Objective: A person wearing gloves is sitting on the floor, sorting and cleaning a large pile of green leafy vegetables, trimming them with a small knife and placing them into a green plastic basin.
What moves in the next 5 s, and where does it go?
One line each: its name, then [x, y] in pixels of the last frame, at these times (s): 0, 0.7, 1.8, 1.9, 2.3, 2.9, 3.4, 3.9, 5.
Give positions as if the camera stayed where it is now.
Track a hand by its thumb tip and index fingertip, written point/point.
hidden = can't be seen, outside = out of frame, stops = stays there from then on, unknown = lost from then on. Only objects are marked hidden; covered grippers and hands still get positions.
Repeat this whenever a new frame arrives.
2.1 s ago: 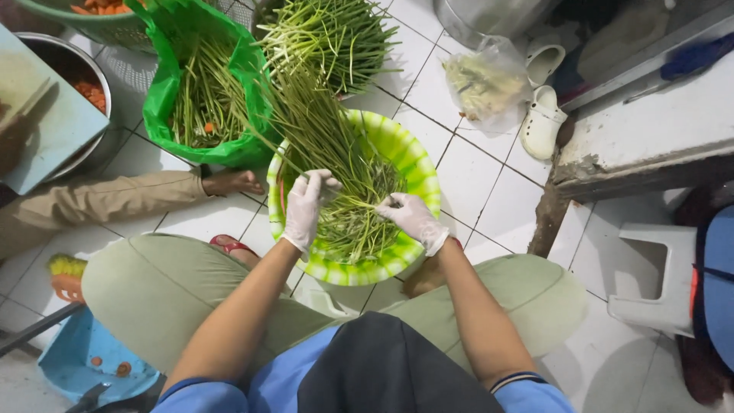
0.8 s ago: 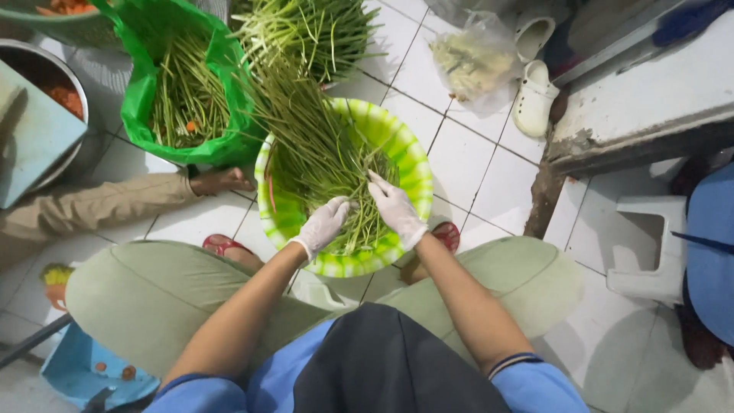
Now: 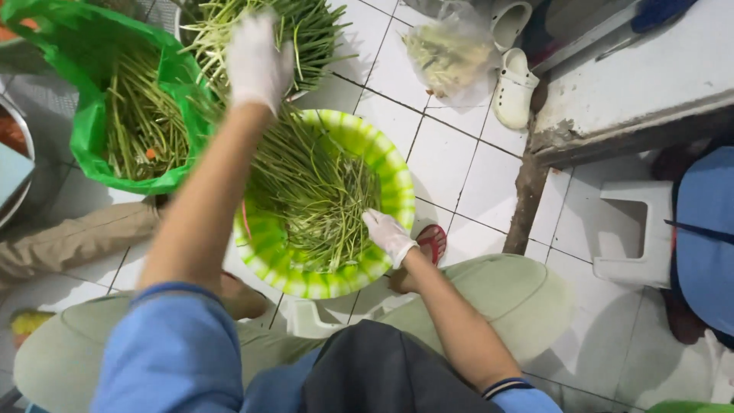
small knife with pink handle: [364, 207] [379, 203] [359, 225] [354, 224] [365, 202] [364, 216] [379, 198] [337, 219] hidden
green onion stalk: hidden hidden [252, 214] [254, 211] [250, 208] [242, 188] [257, 180] hidden [276, 170]
left hand: [284, 47]/[272, 18] [349, 177]/[336, 194] [317, 225]/[318, 223] [321, 224]/[320, 223] [302, 204]/[305, 200] [318, 215]/[317, 206] [293, 207]/[302, 202] [309, 238]/[311, 226] [282, 204]/[286, 189]
right hand: [366, 215]/[367, 211] [371, 210]/[387, 224] [335, 241]/[337, 226] [331, 239]/[335, 225] [337, 215]/[344, 212] [339, 231]/[342, 211] [351, 216]/[358, 211] [333, 206]/[325, 190] [362, 232]/[365, 236]

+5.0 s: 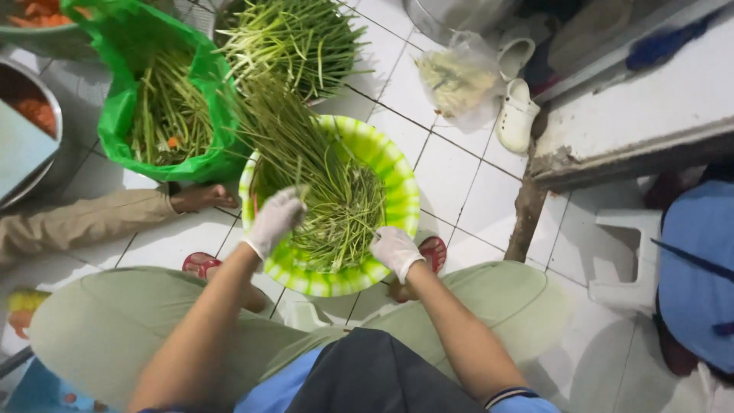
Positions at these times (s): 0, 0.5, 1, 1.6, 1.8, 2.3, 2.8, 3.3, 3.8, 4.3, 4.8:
small knife with pink handle: hidden [384, 223] [396, 209] [396, 205] [383, 214] [391, 205] [390, 194] [368, 204] [395, 203] [397, 207] [400, 212]
left hand: [303, 204]/[305, 191] [314, 76]/[308, 53] [342, 190]/[331, 203] [315, 205]/[311, 210] [322, 213]/[321, 212] [323, 206]/[324, 207] [342, 228]/[340, 229] [350, 253]/[349, 244] [309, 159]/[304, 159] [341, 181]/[336, 185] [354, 189]/[355, 191]
right hand: [373, 240]/[375, 245] [387, 231]/[390, 237] [393, 219]/[396, 226] [382, 208]/[385, 212] [362, 223]/[364, 215] [362, 210]/[367, 207] [392, 197]/[387, 195] [375, 211]/[367, 196] [392, 205]/[393, 205] [392, 214]/[402, 236] [401, 206]/[414, 221]

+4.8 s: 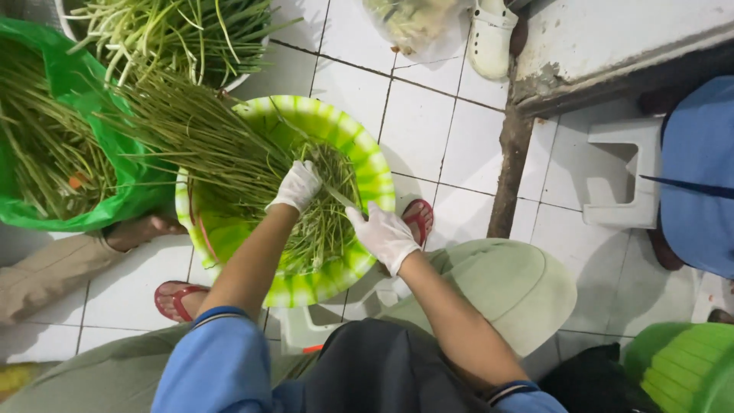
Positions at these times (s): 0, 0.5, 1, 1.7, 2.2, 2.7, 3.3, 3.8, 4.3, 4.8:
small knife with pink handle: [350, 206] [334, 216] [327, 233] [291, 247] [290, 246] [301, 221] [298, 239] [254, 259] [307, 235] [294, 204]
green onion stalk: [287, 128] [290, 186] [274, 204] [226, 221] [220, 220] [205, 209] [223, 218] [227, 241] [259, 239] [291, 204]
left hand: [303, 171]/[306, 171] [275, 218]/[285, 222] [269, 269]/[270, 257] [221, 252]/[221, 228] [217, 250]/[216, 231] [217, 242]/[214, 228] [215, 255]/[216, 232] [219, 267]/[225, 242] [228, 272]/[232, 248] [258, 277]/[265, 254]
right hand: [346, 206]/[371, 208] [313, 232]/[323, 217] [295, 244]/[301, 230] [270, 269]/[269, 257] [263, 265]/[266, 257] [274, 238]/[280, 230] [291, 214]/[268, 229] [238, 239]/[222, 229] [292, 209]/[279, 216] [290, 204]/[296, 192]

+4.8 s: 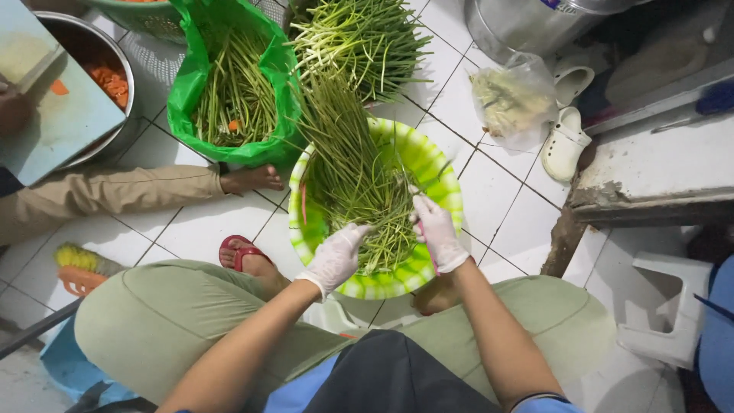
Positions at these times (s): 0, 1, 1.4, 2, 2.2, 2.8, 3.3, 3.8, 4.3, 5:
small knife with pink handle: [414, 198] [404, 224] [421, 221] [462, 208] [472, 208] [442, 215] [438, 220] [452, 214] [448, 216] [436, 221]
green onion stalk: [413, 197] [382, 206] [413, 208] [438, 203] [441, 203] [424, 202] [432, 215] [441, 211] [438, 209] [431, 213]
left hand: [359, 243]/[372, 228] [353, 215]/[356, 203] [391, 230]/[387, 212] [392, 233]/[396, 233] [393, 235]/[397, 243] [395, 232]/[401, 240] [406, 236]/[408, 247] [407, 238]/[409, 250] [397, 227]/[395, 229] [407, 231]/[407, 243]
right hand: [416, 195]/[415, 192] [380, 228]/[382, 210] [395, 237]/[393, 219] [435, 195]/[446, 200] [446, 195]/[455, 200] [417, 204]/[416, 205] [415, 212]/[413, 223] [432, 203]/[425, 209] [430, 203]/[426, 210] [411, 211]/[412, 221]

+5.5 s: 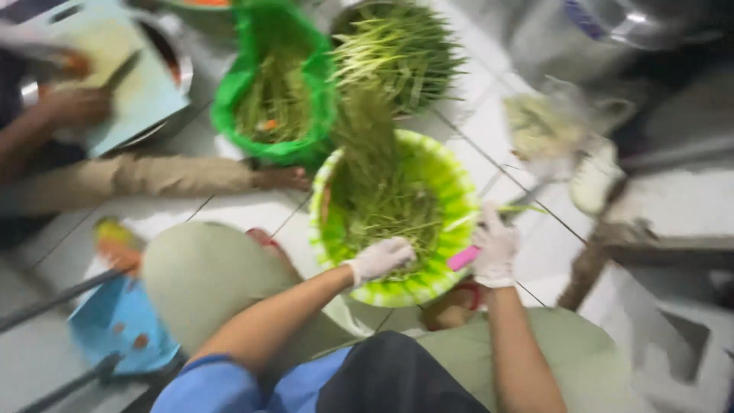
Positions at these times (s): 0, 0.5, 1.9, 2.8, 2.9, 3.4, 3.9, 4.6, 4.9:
small knife with pink handle: [502, 223] [466, 227] [526, 226] [524, 225] [518, 223] [452, 224] [461, 228] [428, 233] [421, 228]
green onion stalk: [505, 210] [463, 212] hidden hidden hidden hidden hidden hidden hidden
green onion stalk: hidden hidden hidden hidden hidden [446, 198] [432, 203] [432, 196] [427, 199]
left hand: [412, 256]/[413, 259] [426, 247]/[430, 249] [392, 45]/[380, 48] [382, 220]/[375, 218] [388, 226]/[379, 223] [430, 256]/[416, 241] [409, 247]/[411, 233] [404, 234]/[405, 215] [405, 228]/[401, 211]
right hand: [492, 214]/[484, 208] [445, 214]/[452, 224] [527, 213]/[511, 207] [513, 215]/[505, 210] [503, 212]/[498, 209] [428, 223]/[438, 222] [436, 219]/[447, 227] [439, 224]/[420, 205] [422, 231]/[421, 212]

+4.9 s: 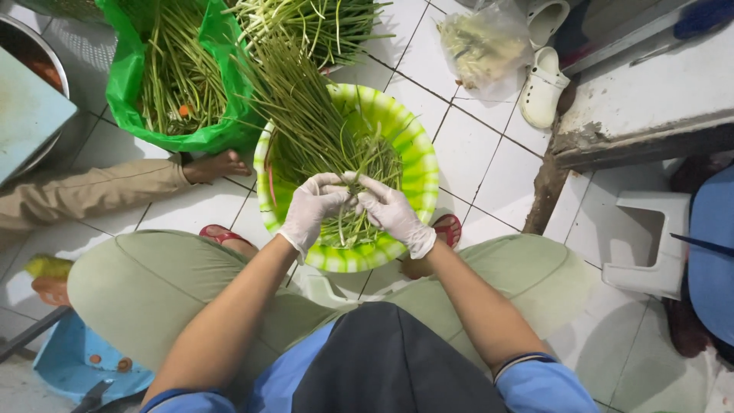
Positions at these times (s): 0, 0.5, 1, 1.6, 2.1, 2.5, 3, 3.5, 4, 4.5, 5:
small knife with pink handle: [362, 193] [403, 188] [378, 213] [387, 196] [384, 192] [393, 196] [391, 190] [386, 199] [433, 163] [440, 144] [397, 195]
green onion stalk: [361, 161] [388, 153] [333, 140] [354, 152] [330, 133] [308, 125] [307, 109] [322, 114] [383, 112] [389, 163] [311, 74]
left hand: [347, 197]/[340, 179] [343, 192]/[336, 175] [340, 189]/[332, 171] [363, 193]/[357, 182] [353, 183]/[347, 173] [330, 168]/[322, 156] [335, 166]/[327, 155] [324, 159]/[325, 159] [333, 171]/[337, 170] [343, 196]/[347, 190] [295, 102]/[294, 104]
right hand: [363, 195]/[359, 176] [405, 166]/[390, 168] [358, 200]/[361, 211] [360, 208]/[368, 206] [352, 208]/[364, 201] [365, 208]/[374, 205] [364, 197]/[367, 188] [362, 210]/[365, 203] [450, 139]/[409, 165] [442, 141]/[435, 147] [378, 195]/[398, 206]

